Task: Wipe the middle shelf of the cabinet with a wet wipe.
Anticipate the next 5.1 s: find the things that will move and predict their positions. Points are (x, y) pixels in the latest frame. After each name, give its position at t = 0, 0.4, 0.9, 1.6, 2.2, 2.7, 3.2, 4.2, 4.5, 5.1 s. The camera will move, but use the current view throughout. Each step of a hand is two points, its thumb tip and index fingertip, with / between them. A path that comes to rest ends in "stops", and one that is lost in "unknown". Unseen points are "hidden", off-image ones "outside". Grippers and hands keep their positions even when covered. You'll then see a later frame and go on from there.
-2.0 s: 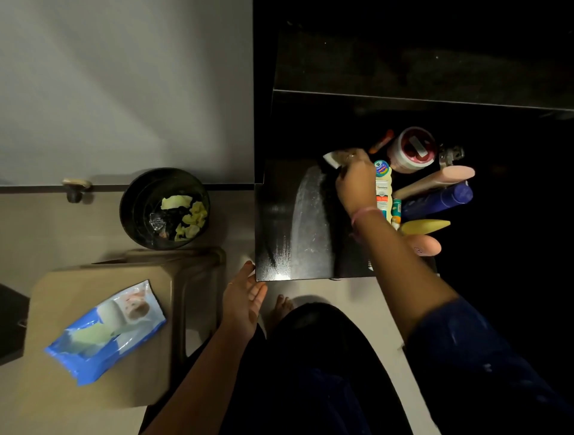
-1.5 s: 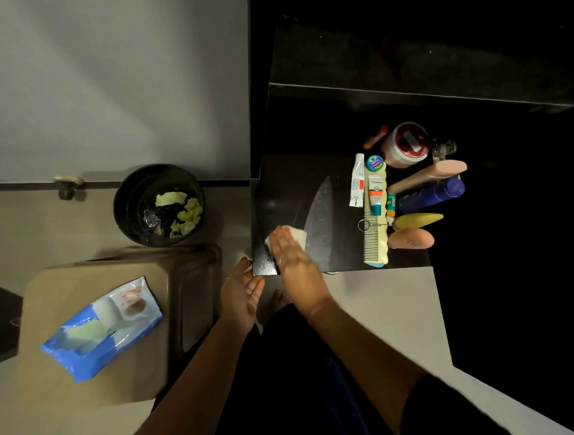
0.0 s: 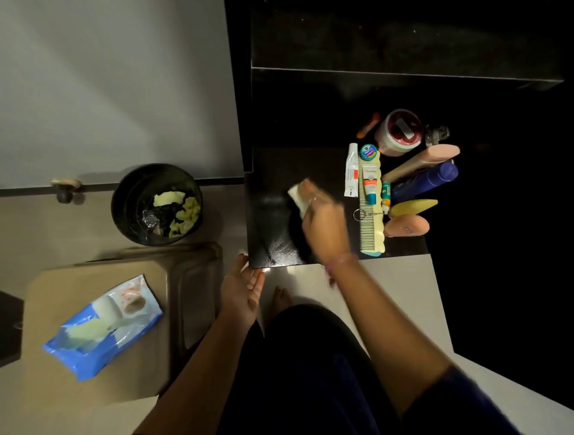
white wet wipe: (299, 196) (264, 255) (275, 255) (292, 255) (310, 234) (313, 237) (304, 191) (328, 144) hidden hidden
left hand: (243, 261)/(250, 252) (245, 258)/(251, 259) (246, 262)/(248, 265) (240, 261)/(247, 261) (247, 260)/(254, 256) (230, 260)/(247, 260) (235, 257)/(239, 262) (237, 258)/(243, 256) stops
right hand: (316, 211)/(306, 188) (278, 275)/(267, 246) (345, 213)/(340, 189) (306, 272)/(299, 244) (302, 262)/(303, 237) (317, 256)/(325, 223) (312, 215)/(316, 185) (337, 153)/(335, 140) (335, 142)/(338, 134) (273, 143)/(266, 143)

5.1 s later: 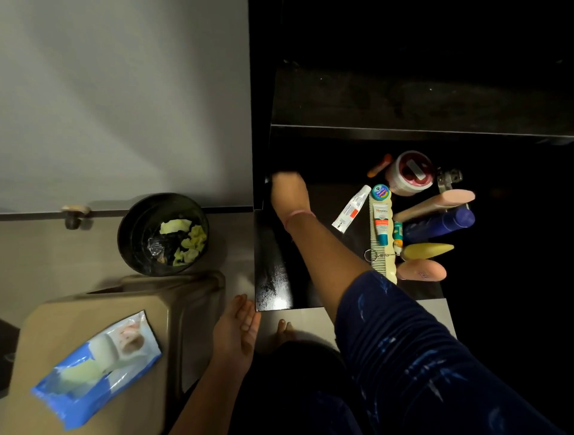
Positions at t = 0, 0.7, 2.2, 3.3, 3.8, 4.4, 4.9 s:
white wet wipe: hidden (320, 213) (299, 266) (315, 220) (340, 252) (282, 275) (308, 263)
white ointment tube with red mark: (351, 210) (357, 205) (362, 206) stops
left hand: (246, 299)/(251, 296) (251, 305)/(255, 305) (243, 308)/(254, 308) (233, 305)/(244, 306) (227, 306)/(237, 307) (215, 320)/(228, 313) (217, 335)/(230, 328)
right hand: (283, 181)/(277, 181) (326, 217)/(323, 210) (313, 311)/(303, 286) (325, 243)/(322, 225) (346, 284)/(345, 262) (301, 323)/(288, 301) (319, 312)/(316, 296)

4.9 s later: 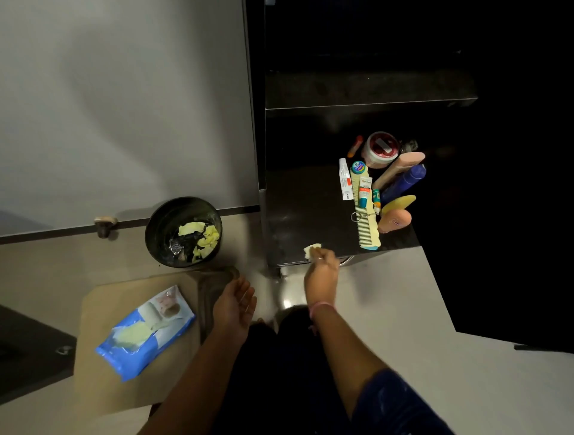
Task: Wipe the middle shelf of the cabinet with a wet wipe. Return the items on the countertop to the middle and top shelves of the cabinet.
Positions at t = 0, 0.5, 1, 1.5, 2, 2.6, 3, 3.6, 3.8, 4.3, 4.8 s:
white wet wipe: (312, 251) (243, 279) (191, 210) (193, 229) stops
yellow squeeze bottle: (398, 204) (398, 204) (398, 204) (398, 204) (398, 204) (398, 204) (398, 204) (403, 204) (402, 206) (398, 168) (324, 21)
peach squeeze bottle: (395, 221) (395, 221) (395, 221) (395, 221) (395, 221) (395, 221) (395, 221) (407, 220) (410, 224) (422, 188) (390, 27)
left hand: (240, 280)/(249, 278) (217, 271)/(222, 271) (140, 215)/(140, 210) (141, 255)/(140, 249) (200, 267)/(198, 265) (303, 248)/(307, 240) (364, 234)/(374, 231) (409, 199)/(405, 194) (417, 200)/(404, 201) (418, 162)/(408, 159) (348, 0)/(331, 5)
right hand: (317, 260)/(314, 251) (220, 276)/(216, 269) (151, 211)/(160, 198) (211, 210)/(202, 217) (258, 237)/(259, 244) (367, 241)/(368, 242) (399, 239)/(399, 239) (397, 224)/(404, 222) (404, 228)/(410, 227) (414, 196)/(427, 189) (385, 28)/(401, 22)

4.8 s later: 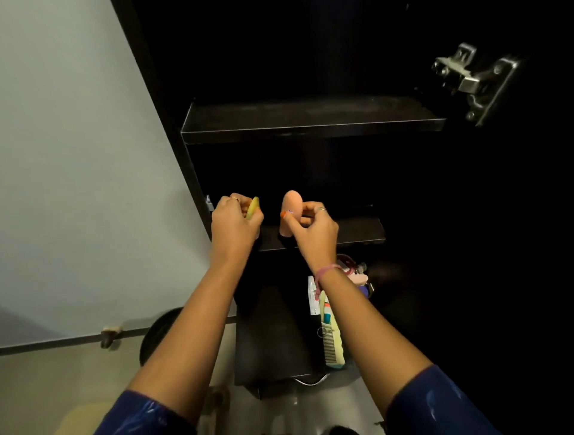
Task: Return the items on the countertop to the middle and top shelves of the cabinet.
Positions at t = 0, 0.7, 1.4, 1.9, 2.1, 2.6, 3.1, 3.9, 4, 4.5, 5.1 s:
peach squeeze bottle: (291, 212) (270, 207) (270, 211) stops
pink Vaseline lotion bottle: (358, 280) (358, 280) (358, 280) (358, 280) (358, 280) (354, 280) (341, 226) (322, 193) stops
blue Nivea lotion bottle: (364, 291) (364, 291) (364, 291) (364, 291) (364, 291) (365, 291) (368, 238) (353, 197) stops
left hand: (259, 203)/(253, 203) (251, 203)/(241, 201) (259, 218)/(234, 206) (331, 296)/(327, 283) (350, 292)/(344, 273) (356, 285)/(353, 275) (348, 232)/(342, 220) (311, 186)/(305, 190) (313, 189)/(306, 194) (313, 199)/(303, 199) (335, 253)/(317, 234)
right hand: (285, 213)/(297, 209) (258, 215)/(278, 209) (275, 233)/(292, 220) (359, 314)/(375, 308) (350, 309)/(368, 301) (354, 297)/(361, 292) (360, 251)/(370, 233) (358, 199)/(364, 185) (356, 199)/(362, 186) (363, 217)/(374, 196) (356, 288)/(362, 280)

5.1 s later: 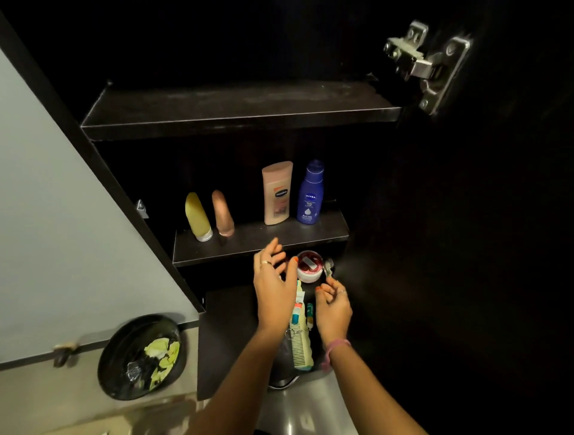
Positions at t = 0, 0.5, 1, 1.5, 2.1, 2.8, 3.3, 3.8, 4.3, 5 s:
pink cream jar with red and white lid: (309, 266) (307, 264) (308, 267) (301, 279) (283, 282) (227, 64) (208, 62) (207, 60) (208, 68) (208, 68)
small orange lip balm stick: hidden hidden hidden (275, 277) (228, 272) (111, 8) (126, 44) (129, 50) (133, 68) (133, 68)
left hand: (293, 256)/(275, 236) (289, 265)/(284, 260) (296, 292)/(292, 292) (276, 280)/(275, 269) (237, 283)/(231, 261) (108, 18)/outside (130, 56)/outside (135, 73)/(77, 6) (140, 114)/(48, 42) (277, 313)/(269, 294)
right hand: (320, 289)/(326, 280) (294, 276)/(312, 265) (296, 269)/(316, 262) (285, 289)/(305, 274) (263, 314)/(288, 270) (196, 67)/(232, 10) (184, 69)/(208, 18) (175, 71)/(215, 4) (228, 65)/(283, 8) (329, 299)/(329, 291)

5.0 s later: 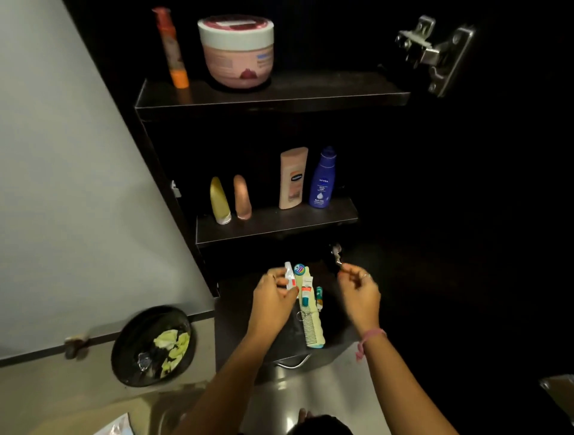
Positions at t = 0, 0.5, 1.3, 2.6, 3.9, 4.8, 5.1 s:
small white tube with teal cap: (306, 292) (306, 292) (297, 299) (336, 78) (312, 75) hidden hidden
small green tube with key ring: (319, 297) (318, 301) (320, 294) (359, 53) (368, 70) hidden hidden
left hand: (295, 287)/(286, 271) (310, 295)/(302, 290) (294, 308)/(292, 303) (309, 72)/(319, 49) (290, 277)/(299, 269) (298, 275)/(290, 267) (291, 290)/(289, 286)
right hand: (342, 275)/(341, 268) (309, 311)/(316, 286) (318, 297)/(316, 294) (379, 62)/(373, 44) (341, 250)/(335, 239) (300, 302)/(316, 295) (310, 303)/(316, 304)

